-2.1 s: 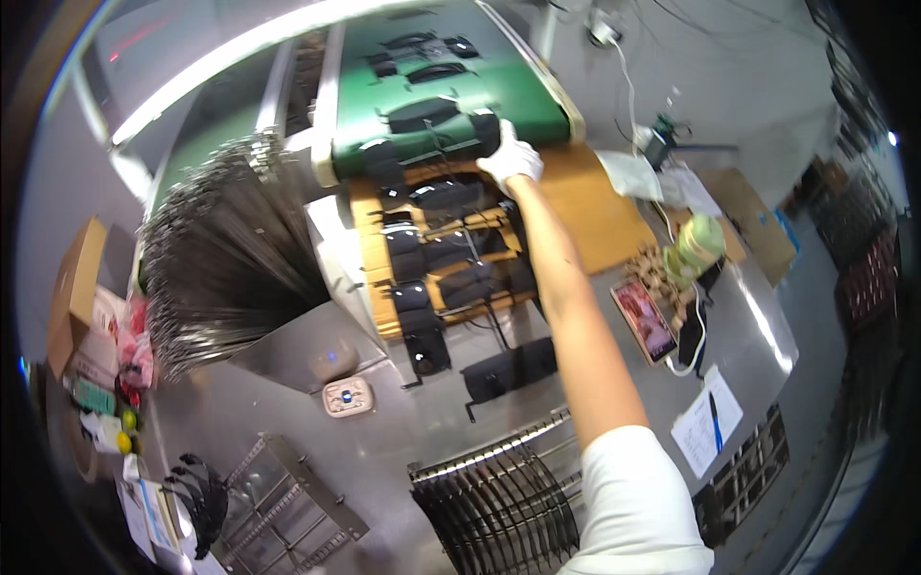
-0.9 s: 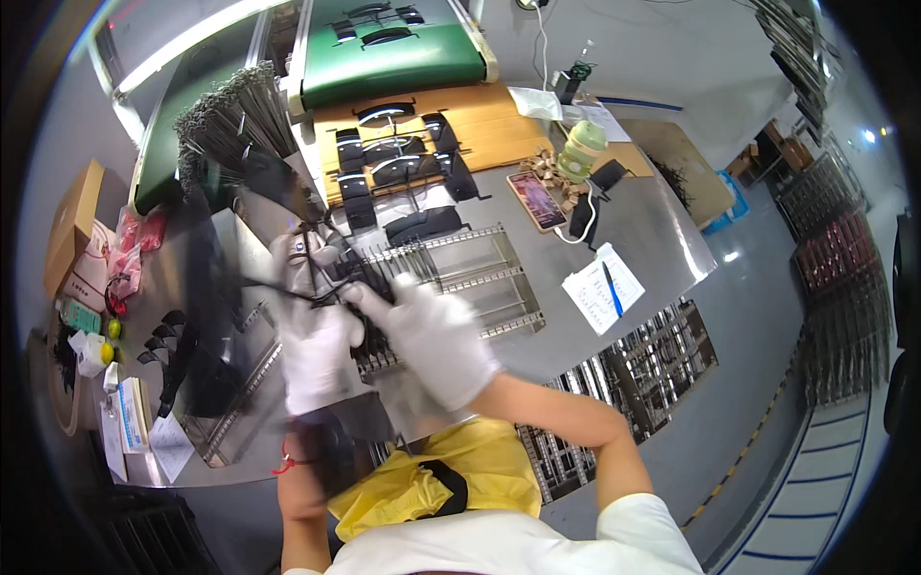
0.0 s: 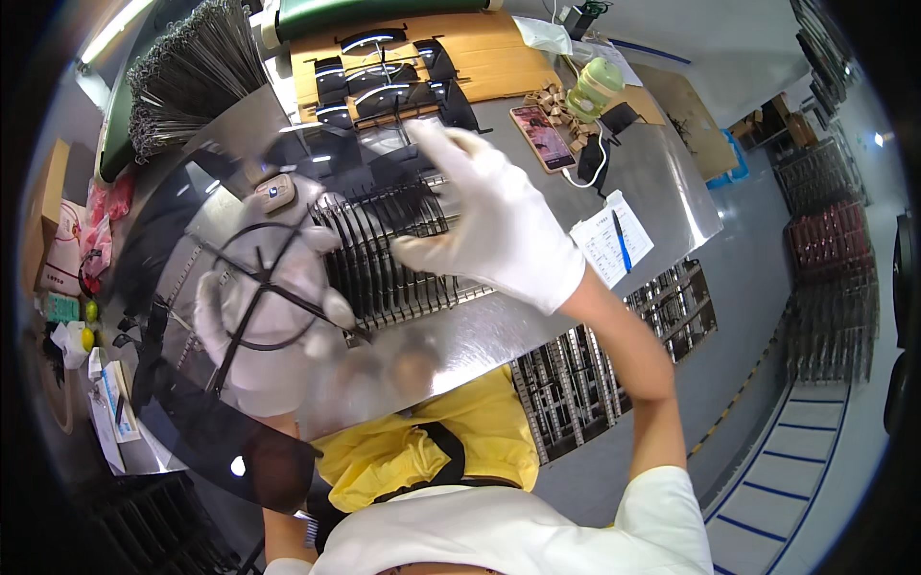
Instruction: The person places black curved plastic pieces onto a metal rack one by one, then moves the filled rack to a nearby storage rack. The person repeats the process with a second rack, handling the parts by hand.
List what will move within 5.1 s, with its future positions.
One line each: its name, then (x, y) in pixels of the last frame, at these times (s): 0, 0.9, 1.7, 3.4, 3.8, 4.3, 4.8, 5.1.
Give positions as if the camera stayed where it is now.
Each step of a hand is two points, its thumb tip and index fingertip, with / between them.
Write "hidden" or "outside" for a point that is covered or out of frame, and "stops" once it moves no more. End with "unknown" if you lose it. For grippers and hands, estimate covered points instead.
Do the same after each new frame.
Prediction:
black cross-and-ring plastic sprue: (265, 285) (252, 324) (208, 375) (306, 288) hidden hidden hidden hidden
black cross-and-ring plastic sprue: (383, 69) (383, 69) (383, 69) (383, 69) (383, 69) (384, 68) (410, 8) (365, 52)
black curved plastic lens: (319, 151) (454, 223) hidden hidden hidden hidden hidden hidden
black curved plastic lens: (148, 259) (225, 204) (461, 202) hidden hidden hidden hidden hidden
black curved plastic lens: (237, 453) (132, 368) (168, 439) (465, 228) (478, 233) stops
black curved plastic lens: (435, 59) (435, 59) (435, 59) (435, 59) (435, 59) (435, 56) outside (442, 16)
black curved plastic lens: (373, 39) (373, 39) (373, 39) (373, 39) (373, 39) (376, 33) outside (351, 8)
black curved plastic lens: (331, 81) (331, 81) (331, 81) (331, 81) (331, 81) (333, 77) (343, 2) (189, 70)
black curved plastic lens: (394, 101) (394, 101) (394, 101) (394, 101) (394, 101) (397, 102) (401, 59) (307, 131)
left hand: (200, 274)/(269, 191) (188, 298)/(274, 259) (198, 374)/(218, 348) (287, 320)/(255, 295) (414, 300)/(321, 233) (255, 276)/(221, 265) (234, 292)/(200, 276) (242, 213)/(206, 171)
right hand: (404, 229)/(419, 139) (428, 247)/(454, 184) (473, 245)/(475, 233) (469, 247)/(491, 214) (679, 108)/(649, 101) (437, 66)/(465, 45) (457, 30)/(498, 7) (410, 53)/(426, 29)

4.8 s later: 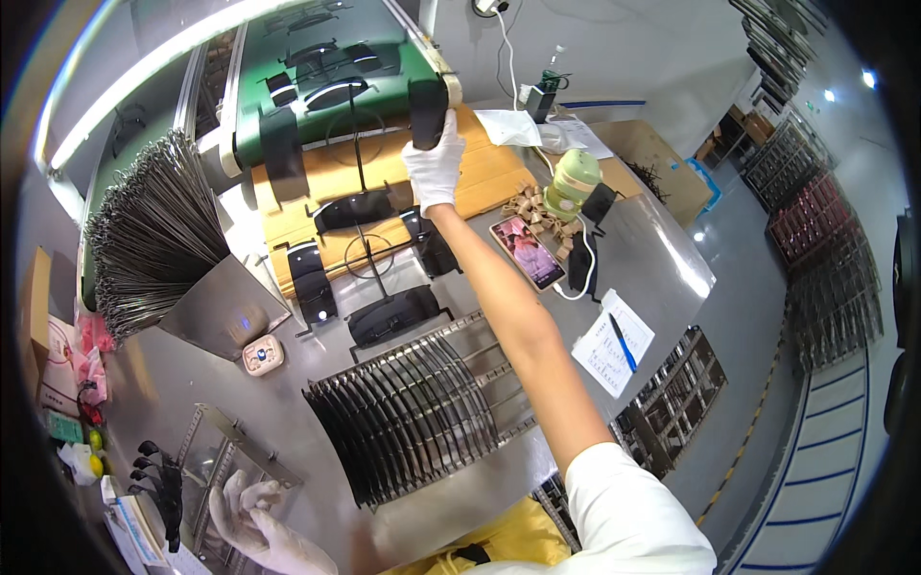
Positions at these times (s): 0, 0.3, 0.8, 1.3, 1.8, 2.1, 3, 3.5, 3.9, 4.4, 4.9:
black cross-and-ring plastic sprue: (355, 139) (324, 254) (230, 469) (229, 485) (291, 508) (363, 494) (278, 519) (303, 526) (337, 534) (270, 545) (180, 487)
black curved plastic lens: (427, 112) (386, 183) (512, 350) (467, 356) hidden hidden hidden hidden hidden hidden hidden
black curved plastic lens: (335, 93) (289, 163) (218, 345) (243, 367) (327, 375) (393, 451) (486, 361) (484, 365) hidden hidden hidden
black curved plastic lens: (282, 144) (124, 296) (112, 462) (130, 460) (145, 422) (233, 427) (235, 406) (258, 407) (304, 407) (529, 342) (497, 377)
black curved plastic lens: (357, 208) (276, 369) outside outside outside (255, 563) (208, 568) (216, 573) (225, 560) outside outside
left hand: (250, 500)/(209, 475) (242, 469)/(184, 396) (231, 517)/(210, 414) (218, 533)/(203, 429) (249, 542)/(265, 452) (294, 482)/(359, 453) (228, 510)/(282, 468) (241, 515)/(303, 479) (290, 511)/(368, 486) (270, 542)/(282, 516) (171, 535)/(161, 448)
right hand: (410, 148)/(449, 113) (364, 230)/(377, 181) (507, 389)/(496, 340) (495, 403)/(495, 392) (430, 426)/(424, 335) (439, 422)/(384, 399) (492, 382)/(496, 375) (490, 378)/(484, 361) (461, 391)/(470, 333) (515, 359)/(504, 329) (488, 380)/(498, 365)

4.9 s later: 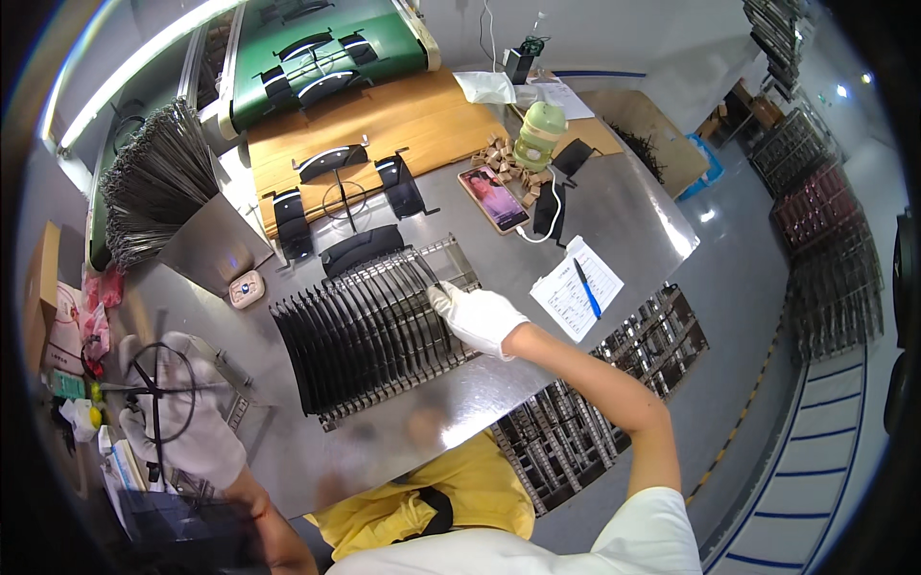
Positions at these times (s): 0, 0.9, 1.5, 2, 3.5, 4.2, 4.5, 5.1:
black cross-and-ring plastic sprue: (155, 391) (241, 406) hidden hidden hidden hidden hidden hidden
black cross-and-ring plastic sprue: (344, 200) (344, 200) (344, 200) (335, 204) (189, 372) (199, 389) (206, 389) (225, 386)
black curved plastic lens: (173, 529) (438, 271) (448, 286) (448, 286) hidden hidden hidden hidden
black curved plastic lens: (400, 185) (400, 185) (400, 185) (385, 183) (449, 269) (461, 273) (455, 276) hidden
black curved plastic lens: (332, 161) (332, 161) (332, 161) (323, 164) (229, 270) (239, 299) (248, 297) (304, 284)
black curved plastic lens: (292, 224) (292, 224) (292, 224) (283, 226) (127, 354) (134, 366) (143, 362) (155, 308)
black curved plastic lens: (361, 250) (361, 250) (361, 250) (353, 258) (201, 496) stops
left hand: (132, 411)/(140, 334) (235, 430)/(208, 403) (356, 396)/(264, 358) (228, 382)/(189, 362) (168, 391)/(190, 312) (177, 404)/(195, 336) (183, 398)/(206, 330) (186, 394)/(222, 318)
right hand: (438, 308)/(452, 297) (468, 316)/(464, 303) (539, 153)/(512, 159) (382, 214)/(394, 171) (474, 314)/(475, 302) (470, 288)/(461, 279) (478, 304)/(478, 299) (434, 304)/(448, 235)

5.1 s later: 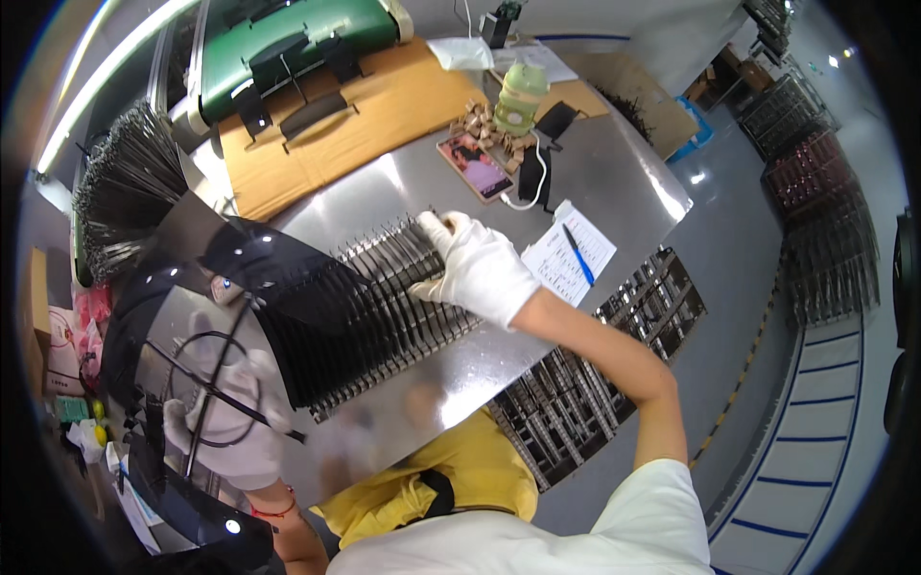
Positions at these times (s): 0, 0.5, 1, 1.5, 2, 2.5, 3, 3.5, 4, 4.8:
black cross-and-ring plastic sprue: (210, 388) (249, 361) (181, 426) (362, 405) (229, 462) (224, 452) (184, 401) (339, 441) (230, 436) (231, 441)
black curved plastic lens: (281, 273) (363, 239) (441, 243) hidden hidden hidden hidden hidden hidden hidden
black curved plastic lens: (137, 316) (225, 300) (149, 331) (296, 325) (445, 249) (450, 243) (435, 227) hidden hidden hidden
black curved plastic lens: (202, 510) (143, 446) (145, 495) (228, 412) (167, 441) (161, 441) (165, 522) (338, 330) (462, 239) (463, 247)
left hand: (170, 403)/(198, 320) (194, 387)/(206, 347) (143, 411)/(182, 351) (313, 359)/(403, 364) (202, 418)/(238, 405) (195, 416)/(227, 392) (135, 401)/(144, 339) (341, 428)/(309, 390) (243, 473)/(198, 423) (201, 472)/(179, 427)
right hand: (418, 282)/(429, 208) (429, 259)/(392, 216) (469, 287)/(469, 274) (381, 327)/(356, 285) (472, 282)/(466, 269) (473, 269)/(472, 260) (422, 238)/(429, 207) (411, 332)/(363, 299) (488, 287)/(495, 279) (470, 281)/(480, 249)

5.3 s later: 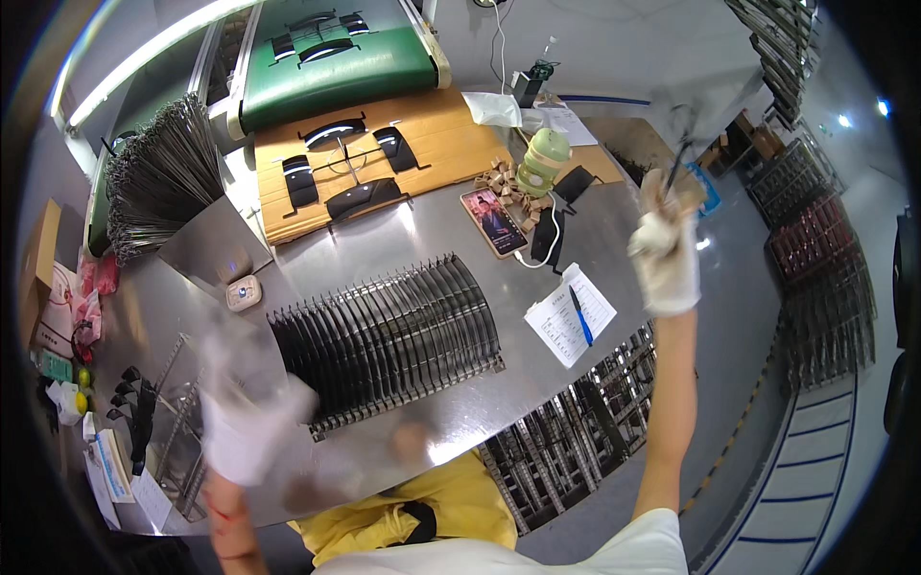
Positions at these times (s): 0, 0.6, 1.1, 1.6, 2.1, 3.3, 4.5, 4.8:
slotted metal rack: (389, 345) (396, 341) (405, 354) (407, 366) (404, 346) (406, 347) (420, 344) (448, 361)
thin hooked metal rod: hidden hidden (140, 195) (250, 474) (256, 506) (371, 422) hidden hidden
left hand: (293, 364)/(236, 298) (145, 211)/(140, 205) (59, 200)/(56, 180) (183, 497)/(187, 483) (229, 512)/(244, 502) (282, 455)/(298, 456) (142, 230)/(118, 211) (139, 208)/(128, 200)
right hand: (693, 231)/(657, 224) (496, 370)/(497, 330) (505, 363)/(511, 341) (512, 360)/(525, 341) (515, 345)/(523, 331) (504, 344)/(510, 323) (507, 388)/(521, 378) (531, 406)/(548, 400)

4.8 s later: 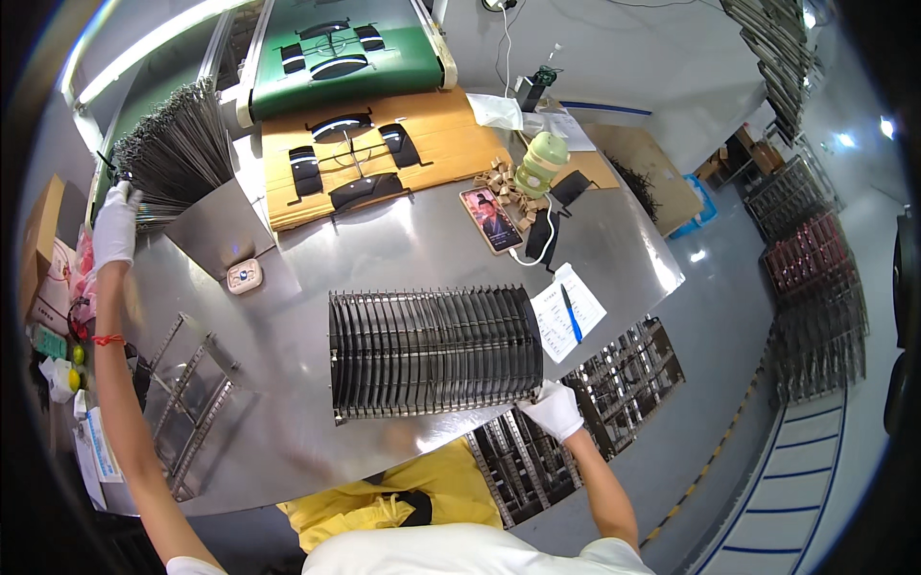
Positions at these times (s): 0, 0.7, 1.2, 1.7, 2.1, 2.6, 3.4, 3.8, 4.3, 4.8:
slotted metal rack: (436, 352) (436, 353) (450, 351) (392, 354) (398, 353) (420, 350) (443, 357) (443, 357) (444, 361) (417, 361)
thin hooked metal rod: hidden (110, 182) (246, 314) (298, 289) (329, 308) (374, 302) (420, 298) (430, 298) (436, 305) (419, 303)
left hand: (138, 191)/(127, 183) (81, 148)/(89, 156) (211, 293)/(222, 289) (245, 272)/(258, 272) (276, 288)/(289, 293) (329, 300)/(334, 309) (337, 294)/(336, 302) (332, 310)/(330, 311) (412, 465)/(427, 447) (450, 426)/(461, 387)
right hand: (516, 399)/(533, 394) (520, 403)/(545, 397) (536, 410)/(552, 393) (387, 311)/(376, 274) (369, 318)/(344, 292) (405, 304)/(383, 276) (462, 295)/(456, 280) (471, 216)/(470, 208) (469, 160)/(464, 157) (536, 196)/(518, 205)

